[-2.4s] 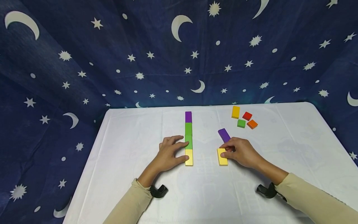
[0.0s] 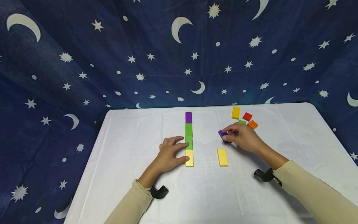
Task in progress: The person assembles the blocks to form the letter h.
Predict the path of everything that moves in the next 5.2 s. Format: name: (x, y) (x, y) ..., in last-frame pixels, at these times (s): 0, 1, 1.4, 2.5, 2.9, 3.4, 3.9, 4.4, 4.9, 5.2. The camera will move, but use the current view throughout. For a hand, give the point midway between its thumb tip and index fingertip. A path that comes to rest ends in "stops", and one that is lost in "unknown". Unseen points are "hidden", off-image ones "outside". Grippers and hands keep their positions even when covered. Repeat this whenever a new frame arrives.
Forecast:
purple rectangular block: (224, 136) (226, 137) (225, 138) (220, 140) stops

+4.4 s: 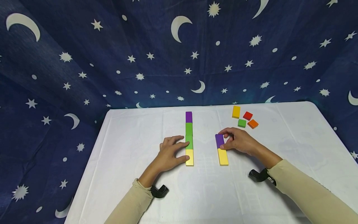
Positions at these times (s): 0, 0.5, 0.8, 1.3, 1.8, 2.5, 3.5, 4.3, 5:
yellow rectangular block: (236, 112) (236, 112) (236, 112) (236, 112) (236, 112) (236, 112) (236, 112) (234, 113) (218, 117)
right hand: (221, 142) (222, 142) (222, 142) (222, 141) (222, 141) (231, 117) (238, 110) (234, 109) (220, 116)

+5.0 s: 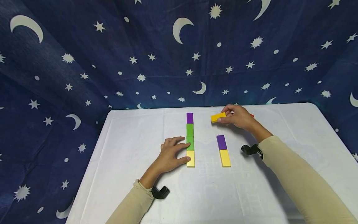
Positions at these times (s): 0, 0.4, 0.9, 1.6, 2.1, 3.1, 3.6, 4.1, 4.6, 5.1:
yellow rectangular block: (219, 118) (211, 121) (206, 122) (204, 124) (203, 124) stops
right hand: (221, 117) (214, 121) (208, 123) stops

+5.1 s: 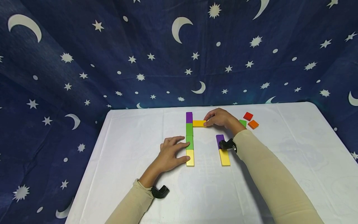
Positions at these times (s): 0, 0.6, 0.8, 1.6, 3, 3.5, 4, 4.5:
small green square block: (243, 123) (243, 123) (243, 123) hidden (242, 124) (242, 124) (238, 124) (227, 123)
right hand: (206, 123) (206, 124) (206, 123) (214, 116) (243, 123) (243, 124) (238, 123) (229, 121)

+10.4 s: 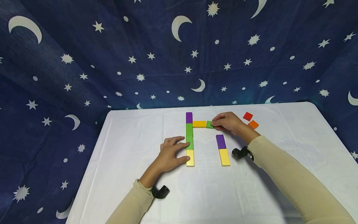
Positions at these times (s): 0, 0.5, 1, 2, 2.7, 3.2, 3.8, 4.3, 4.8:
small red square block: (248, 116) (248, 116) (248, 116) (247, 116) (247, 117) (247, 117) (239, 117) (228, 121) (220, 125)
right hand: (213, 123) (218, 120) (237, 112) (253, 112) (253, 115) (251, 115) (241, 114) (229, 119) (223, 123)

